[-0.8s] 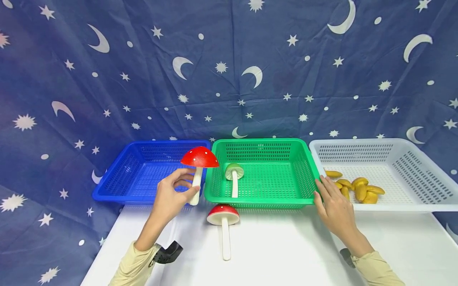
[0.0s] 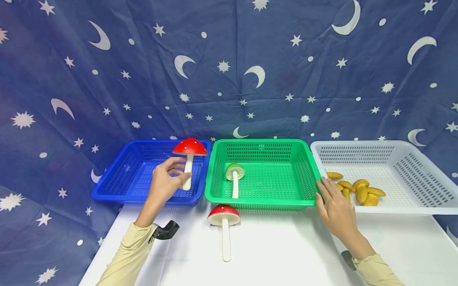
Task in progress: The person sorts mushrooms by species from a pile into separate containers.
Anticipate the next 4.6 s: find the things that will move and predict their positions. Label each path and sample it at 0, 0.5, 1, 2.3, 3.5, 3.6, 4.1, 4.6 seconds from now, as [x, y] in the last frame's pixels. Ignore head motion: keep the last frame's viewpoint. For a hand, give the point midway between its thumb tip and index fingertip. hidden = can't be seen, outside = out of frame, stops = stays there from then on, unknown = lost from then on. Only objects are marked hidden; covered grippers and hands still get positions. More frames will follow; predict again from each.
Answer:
red-capped mushroom with white stem: [190, 156] [187, 158] [187, 162] [191, 173] stops
left hand: [189, 168] [187, 168] [186, 171] [188, 179] [195, 192] [196, 194] [201, 205] [207, 220]

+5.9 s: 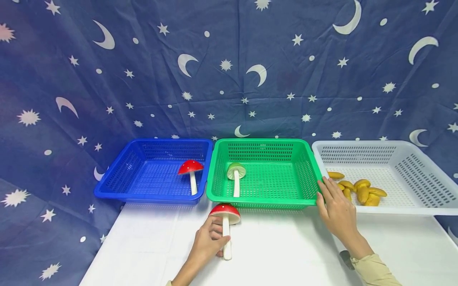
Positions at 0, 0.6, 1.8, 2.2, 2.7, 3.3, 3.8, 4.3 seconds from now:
red-capped mushroom with white stem: [225, 223] [218, 225] [194, 203] [188, 196] [177, 183] [167, 171] [164, 165] [164, 167]
left hand: [226, 228] [219, 230] [194, 210] [189, 202] [177, 189] [168, 175] [165, 168] [163, 170]

